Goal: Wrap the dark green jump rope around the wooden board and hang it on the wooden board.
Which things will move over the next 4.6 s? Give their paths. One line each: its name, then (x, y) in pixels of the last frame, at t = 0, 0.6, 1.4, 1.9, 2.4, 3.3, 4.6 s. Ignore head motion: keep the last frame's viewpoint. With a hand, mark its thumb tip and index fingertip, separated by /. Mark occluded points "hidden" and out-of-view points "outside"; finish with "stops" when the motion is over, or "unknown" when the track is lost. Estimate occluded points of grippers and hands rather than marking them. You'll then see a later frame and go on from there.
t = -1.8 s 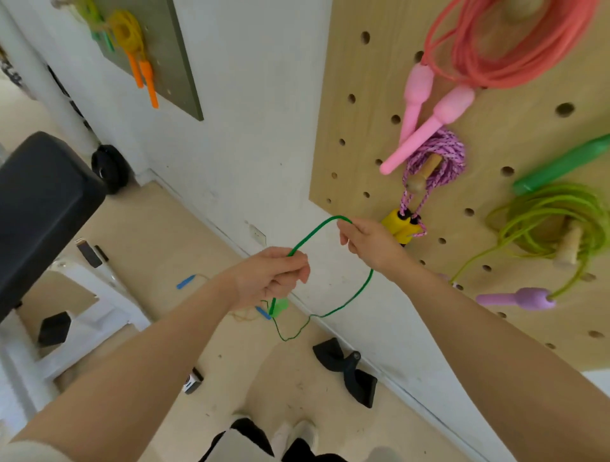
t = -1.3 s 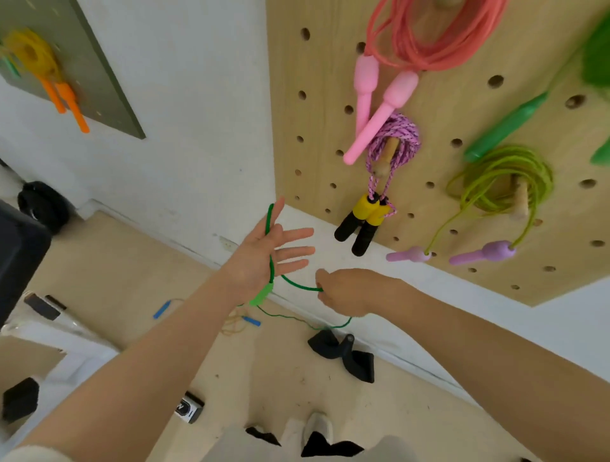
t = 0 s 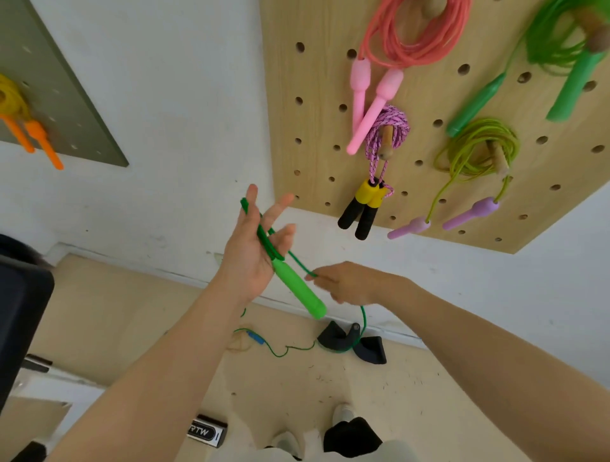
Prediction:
dark green jump rope with bright green handles: (274, 250) (295, 261) (290, 272) (286, 269) (422, 295) (486, 386) outside
left hand: (258, 203)/(263, 182) (295, 229)/(333, 237) (288, 241)/(329, 247) (291, 236)/(288, 217) (434, 262)/(494, 266) (474, 322)/(485, 310) outside
right hand: (319, 281)/(308, 283) (318, 216)/(323, 230) (321, 221)/(326, 234) (324, 319)/(316, 319) (434, 274)/(433, 303) (514, 440)/outside (601, 393)/outside

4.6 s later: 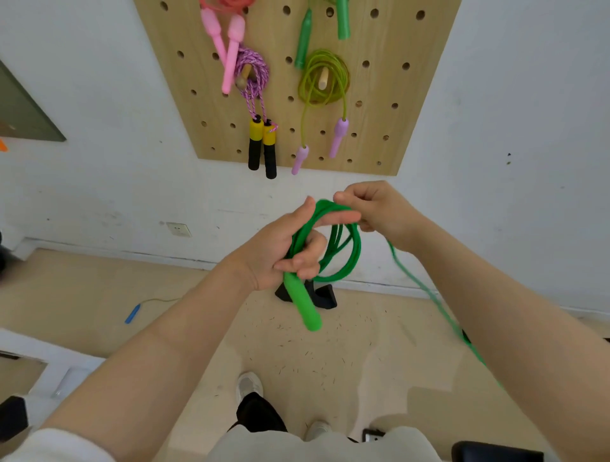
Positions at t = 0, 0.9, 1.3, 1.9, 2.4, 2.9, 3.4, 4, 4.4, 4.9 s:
dark green jump rope with bright green handles: (326, 240) (313, 216) (290, 243) (315, 226) (319, 224) (319, 235) (312, 227) (329, 221) (321, 186) (343, 187)
left hand: (314, 193)/(363, 219) (293, 170)/(344, 173) (309, 221)/(309, 208) (288, 172)/(296, 212) (303, 207)/(312, 214) (307, 218)/(305, 232) (301, 210)/(309, 210) (320, 202)/(329, 206) (302, 175)/(315, 179) (326, 171)/(335, 171)
right hand: (331, 196)/(346, 215) (330, 216)/(327, 233) (314, 249)/(319, 256) (316, 201)/(312, 217) (340, 206)/(330, 231) (345, 179)/(346, 188) (319, 230)/(321, 237) (323, 225)/(304, 222) (347, 146)/(308, 176) (349, 170)/(331, 203)

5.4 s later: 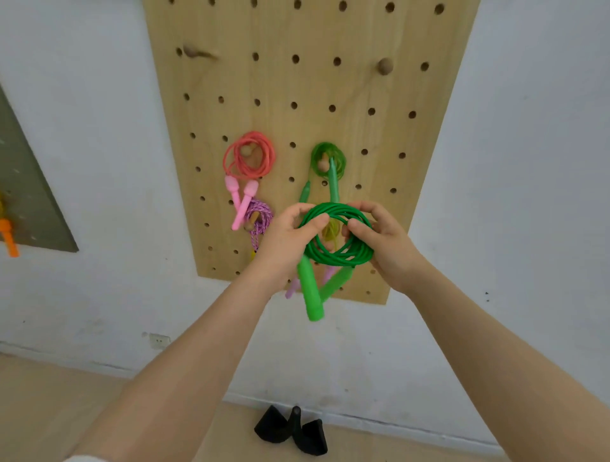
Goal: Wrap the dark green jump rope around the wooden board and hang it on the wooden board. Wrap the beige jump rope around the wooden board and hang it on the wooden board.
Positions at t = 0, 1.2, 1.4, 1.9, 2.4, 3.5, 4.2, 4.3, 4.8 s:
dark green jump rope with bright green handles: (336, 235) (371, 77) (372, 79) (363, 107) stops
beige jump rope with blue handles: outside outside outside outside outside outside (160, 408) (158, 397) (159, 339)
left hand: (325, 215)/(326, 213) (364, 68)/(369, 51) (370, 84)/(361, 51) (316, 227)/(321, 206) (199, 358)/(205, 351) (150, 441)/(148, 438) (155, 398)/(163, 396) (154, 386)/(162, 386) (134, 346)/(137, 352)
right hand: (348, 221)/(345, 208) (400, 74)/(407, 62) (386, 97)/(416, 69) (353, 226)/(346, 228) (253, 337)/(248, 346) (184, 427)/(189, 423) (174, 405)/(166, 400) (171, 392)/(163, 387) (203, 310)/(195, 308)

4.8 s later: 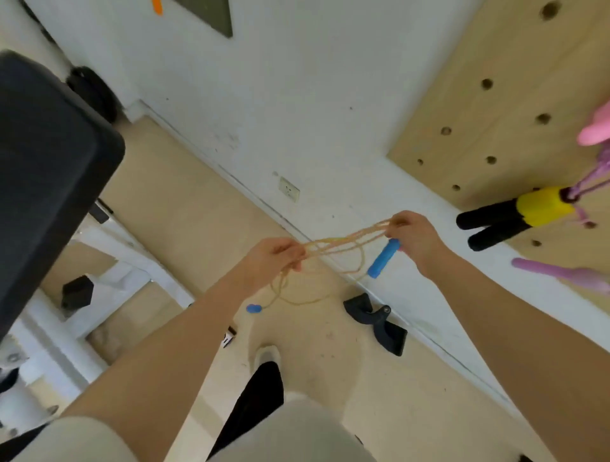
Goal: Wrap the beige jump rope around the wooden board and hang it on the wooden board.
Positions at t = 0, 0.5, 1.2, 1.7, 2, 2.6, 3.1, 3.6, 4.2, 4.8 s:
beige jump rope with blue handles: (329, 251) hidden hidden hidden hidden hidden hidden outside hidden hidden
left hand: (300, 249)/(304, 262) (402, 322)/(417, 346) outside outside (325, 414)/(320, 459) (392, 402)/(387, 461) (342, 440)/(322, 413) outside outside outside/(544, 455)
right hand: (391, 231)/(385, 226) (412, 352)/(397, 342) outside/(519, 431) outside outside outside outside unknown

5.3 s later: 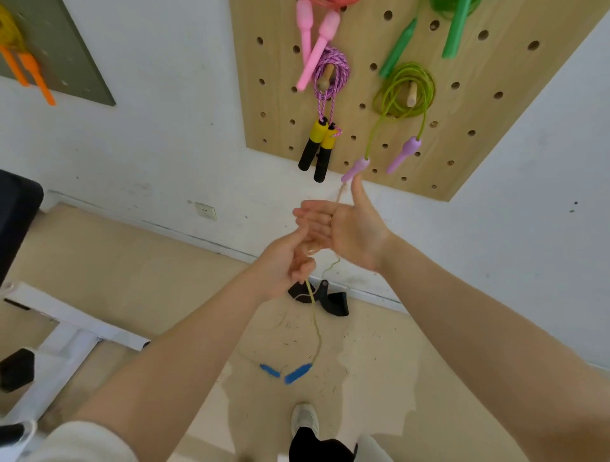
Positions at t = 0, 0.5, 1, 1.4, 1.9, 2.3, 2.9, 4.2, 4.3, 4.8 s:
beige jump rope with blue handles: (310, 281) (298, 261) (295, 242) (365, 269) (313, 275) (310, 249) (310, 245) (319, 249) (318, 245) (314, 235)
left hand: (308, 222)/(324, 237) (314, 226)/(310, 243) (263, 202)/(248, 238) (273, 251)/(263, 253) (318, 244)/(326, 261) (310, 225)/(326, 221) (288, 211)/(291, 213) (300, 239)/(265, 243) (292, 224)/(275, 245) (295, 237)/(298, 244)
right hand: (350, 175)/(302, 203) (333, 215)/(326, 191) (357, 210)/(354, 191) (372, 216)/(372, 197) (383, 186)/(365, 176) (306, 225)/(298, 216) (311, 215)/(304, 223) (313, 244)/(298, 224) (316, 248)/(301, 223) (328, 220)/(323, 226)

